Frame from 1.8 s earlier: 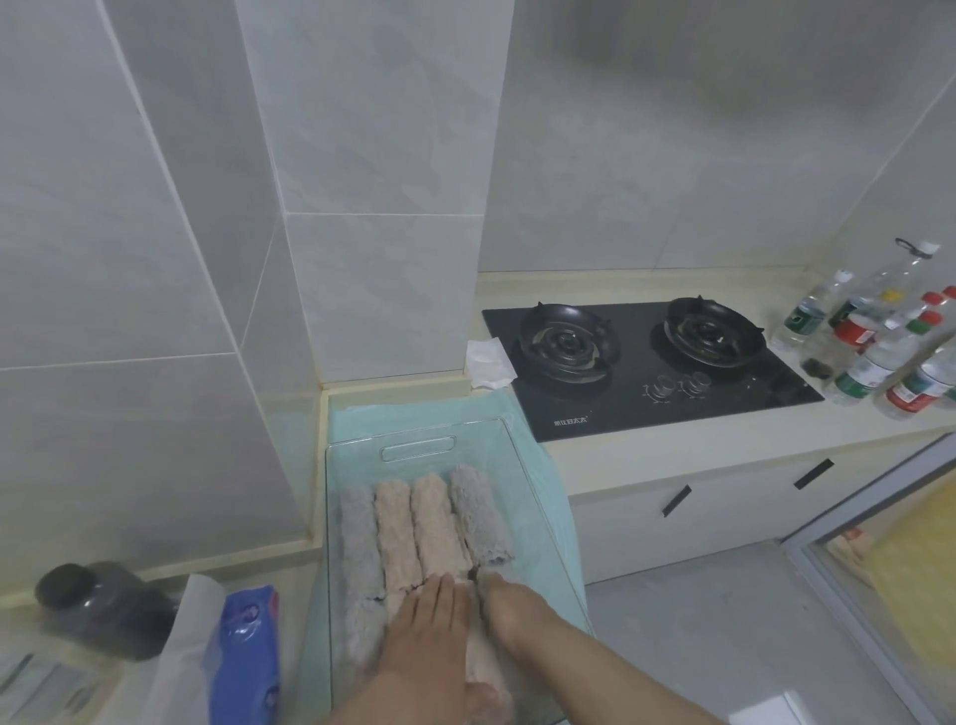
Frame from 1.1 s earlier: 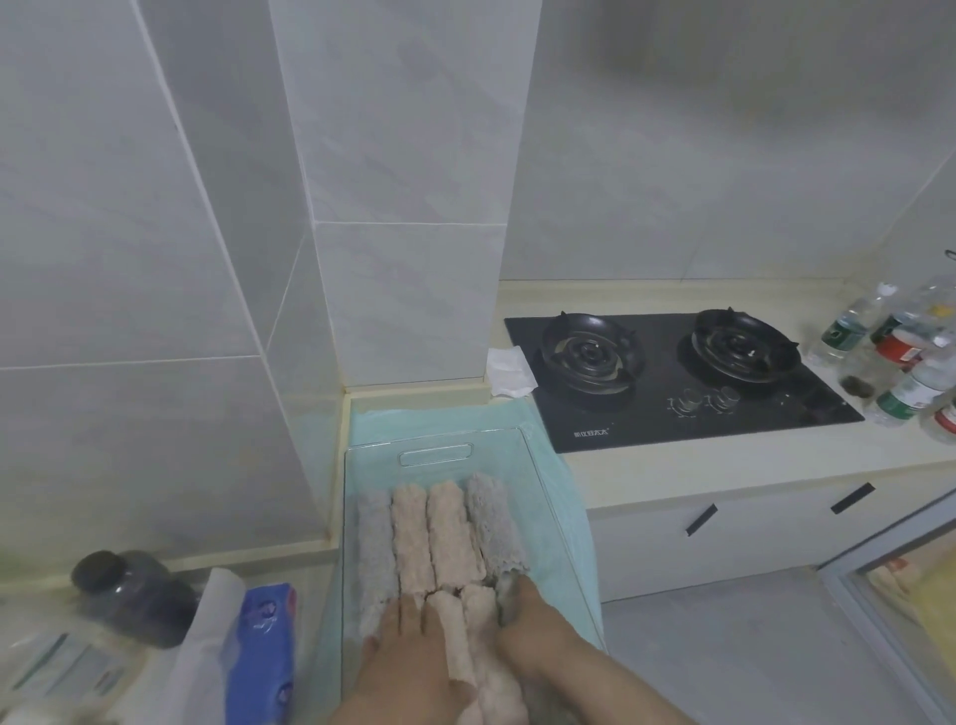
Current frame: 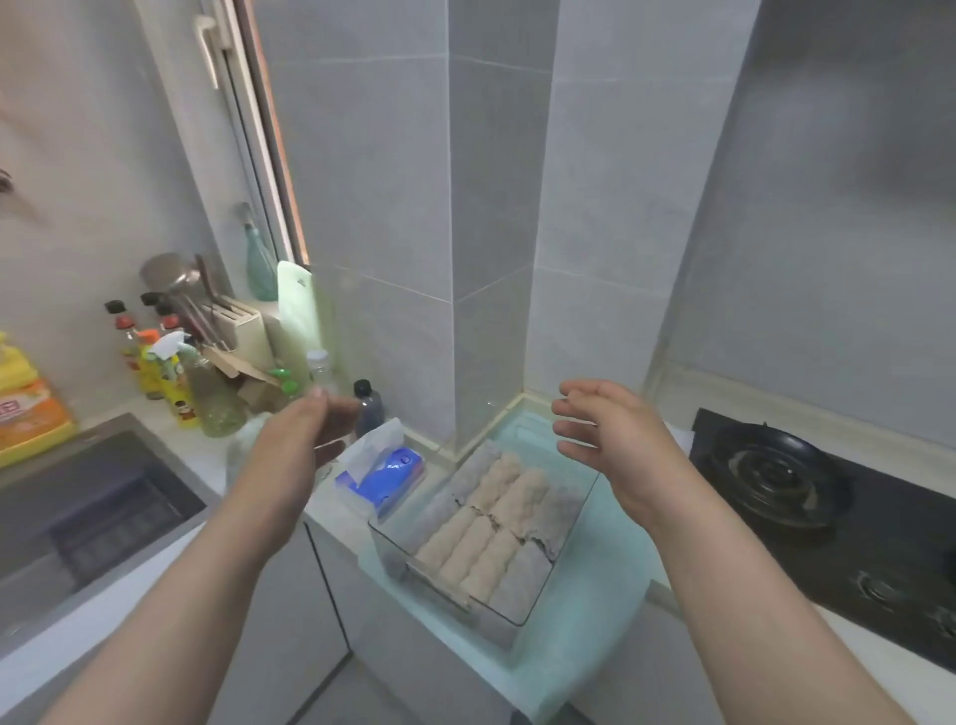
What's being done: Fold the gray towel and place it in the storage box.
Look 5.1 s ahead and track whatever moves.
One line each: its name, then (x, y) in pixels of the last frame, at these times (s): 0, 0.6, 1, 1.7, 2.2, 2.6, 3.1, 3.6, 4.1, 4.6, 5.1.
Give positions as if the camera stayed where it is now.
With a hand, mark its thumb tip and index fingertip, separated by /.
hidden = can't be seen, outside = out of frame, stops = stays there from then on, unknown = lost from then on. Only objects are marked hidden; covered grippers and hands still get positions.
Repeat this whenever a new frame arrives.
right hand: (569, 400)/(556, 388) outside unknown

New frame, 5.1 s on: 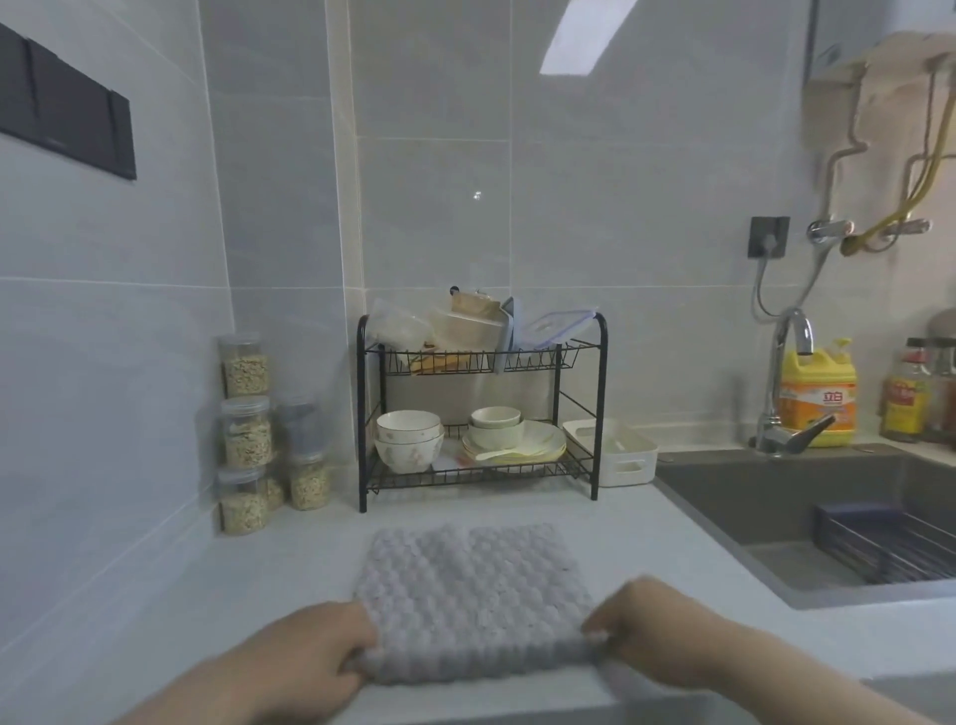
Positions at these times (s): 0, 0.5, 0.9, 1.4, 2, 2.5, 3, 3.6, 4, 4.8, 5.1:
gray textured towel: (472, 601) (471, 614) (470, 615) (470, 570) (473, 617) (474, 622) (471, 635) (492, 624) (497, 623) (479, 622) (459, 641)
left hand: (374, 664)/(352, 652) (411, 616)/(410, 562) (382, 604)/(387, 567) (365, 525)/(365, 532) (407, 653)/(409, 602) (387, 597)/(395, 604) (403, 630)/(404, 575) (474, 618)/(460, 567) (468, 610)/(453, 564) (397, 617)/(408, 593) (396, 616)/(395, 621)
right hand: (603, 643)/(606, 648) (533, 598)/(534, 554) (551, 592)/(548, 558) (572, 519)/(575, 528) (550, 615)/(547, 610) (571, 602)/(582, 613) (561, 602)/(554, 576) (561, 591)/(579, 586) (583, 583)/(586, 555) (481, 507)/(491, 485) (417, 562)/(427, 539)

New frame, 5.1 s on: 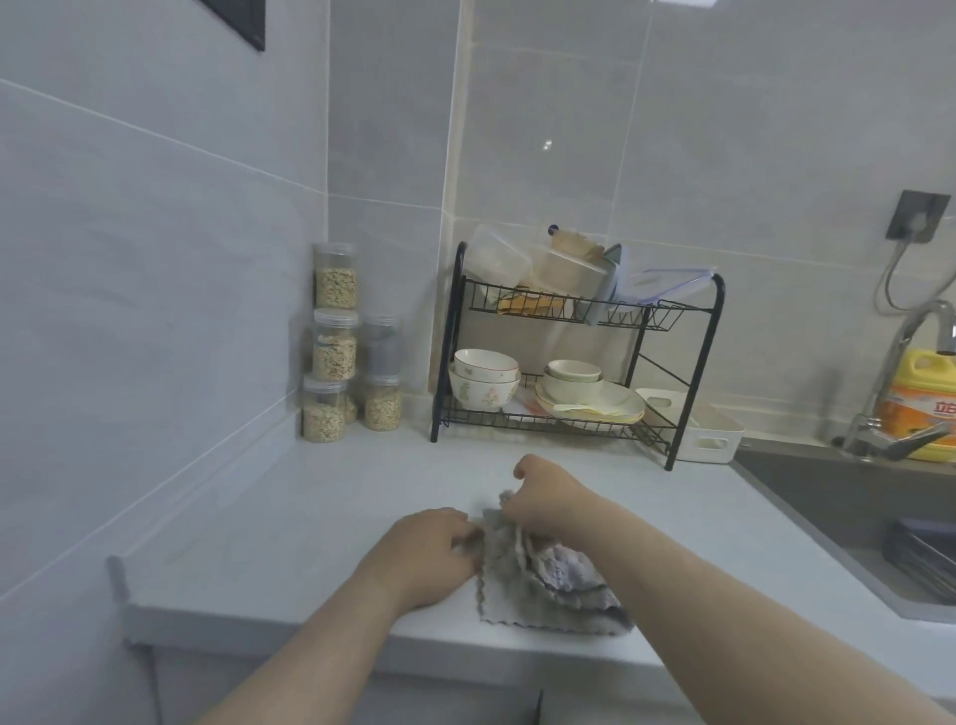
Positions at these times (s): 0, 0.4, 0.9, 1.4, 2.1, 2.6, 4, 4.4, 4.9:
gray textured towel: (550, 580) (553, 561) (546, 575) (571, 573) (594, 519) (595, 514) (592, 526) stops
left hand: (488, 545)/(480, 549) (472, 532)/(484, 505) (534, 566)/(525, 510) (560, 533)/(538, 479) (571, 514)/(559, 498) (560, 510)/(537, 496) (550, 526)/(561, 499) (540, 527)/(558, 503) (579, 554)/(559, 507)
right hand: (510, 497)/(516, 477) (583, 498)/(572, 483) (565, 543)/(563, 512) (603, 551)/(597, 520) (634, 526)/(633, 505) (629, 515)/(622, 505) (624, 536)/(618, 499) (639, 545)/(625, 519) (612, 544)/(623, 508)

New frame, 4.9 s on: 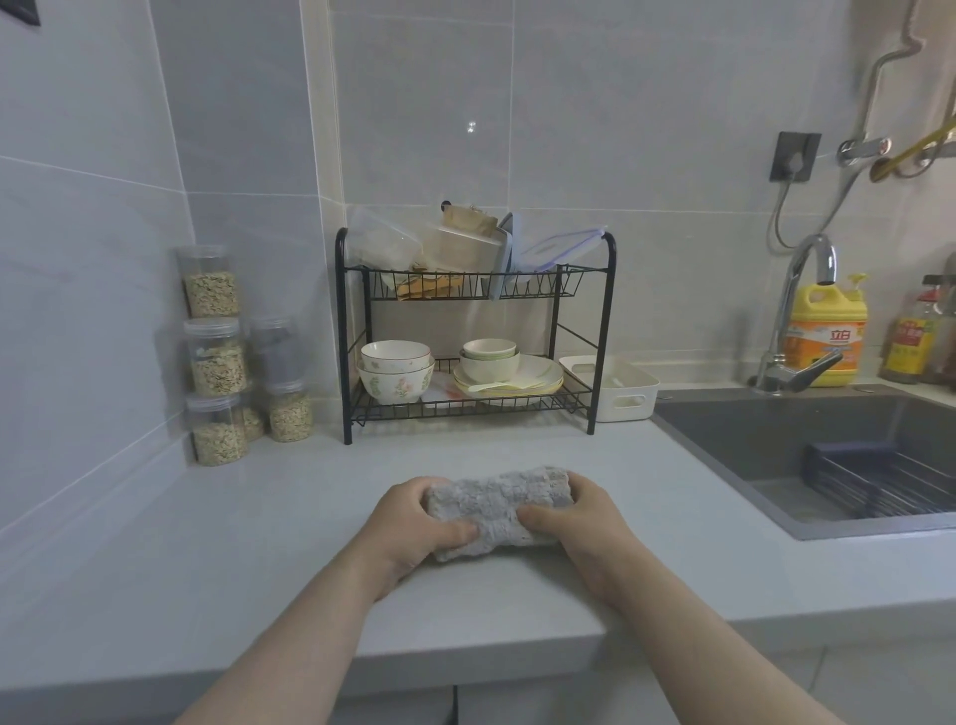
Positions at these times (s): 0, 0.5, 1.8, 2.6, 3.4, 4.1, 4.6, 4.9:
gray textured towel: (497, 511) (491, 517) (529, 334) outside hidden hidden hidden hidden
left hand: (479, 538)/(461, 493) (463, 548)/(456, 507) (493, 370)/(494, 359) outside unknown
right hand: (512, 521)/(525, 482) (524, 538)/(522, 508) (570, 372)/(564, 377) outside unknown

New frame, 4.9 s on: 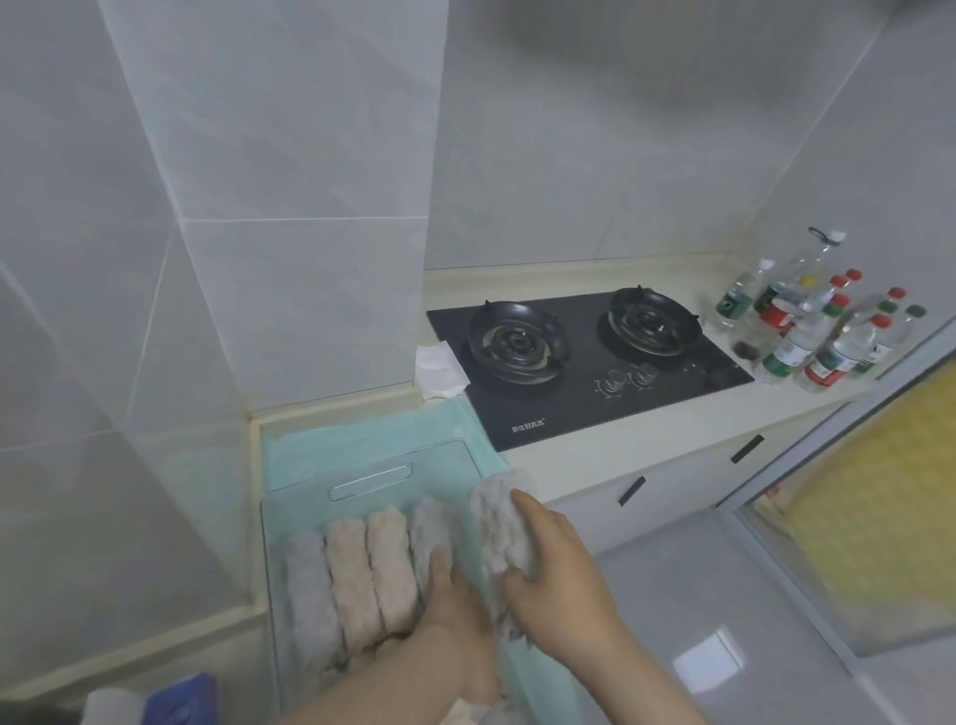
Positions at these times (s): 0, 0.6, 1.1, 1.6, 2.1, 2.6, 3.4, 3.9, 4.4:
gray textured towel: (503, 541) (440, 567) (443, 581) (439, 578) (444, 578) (469, 598) stops
left hand: (494, 674)/(498, 597) (464, 667)/(470, 592) (468, 685)/(447, 603) (463, 690)/(445, 593) (439, 638)/(432, 557) unknown
right hand: (508, 565)/(512, 483) (450, 618)/(443, 546) (442, 614)/(459, 564) (433, 606)/(424, 597) (434, 622)/(454, 576) unknown

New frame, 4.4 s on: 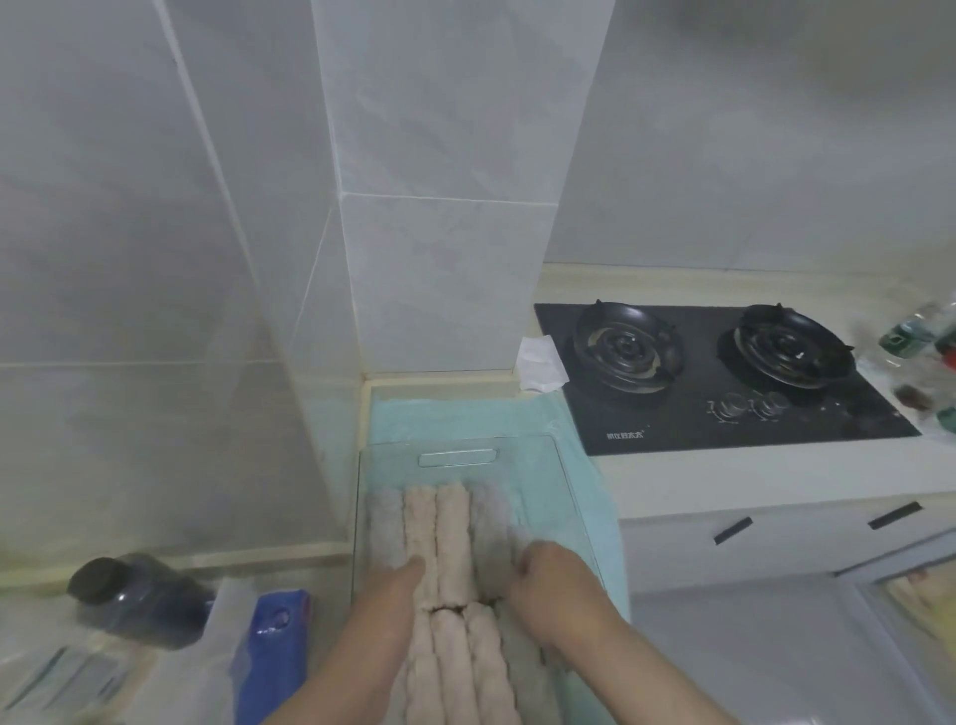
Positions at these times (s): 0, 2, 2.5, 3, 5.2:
right hand: (507, 559)/(510, 585) (481, 556)/(490, 472) (489, 580)/(481, 485) (495, 672)/(485, 637) unknown

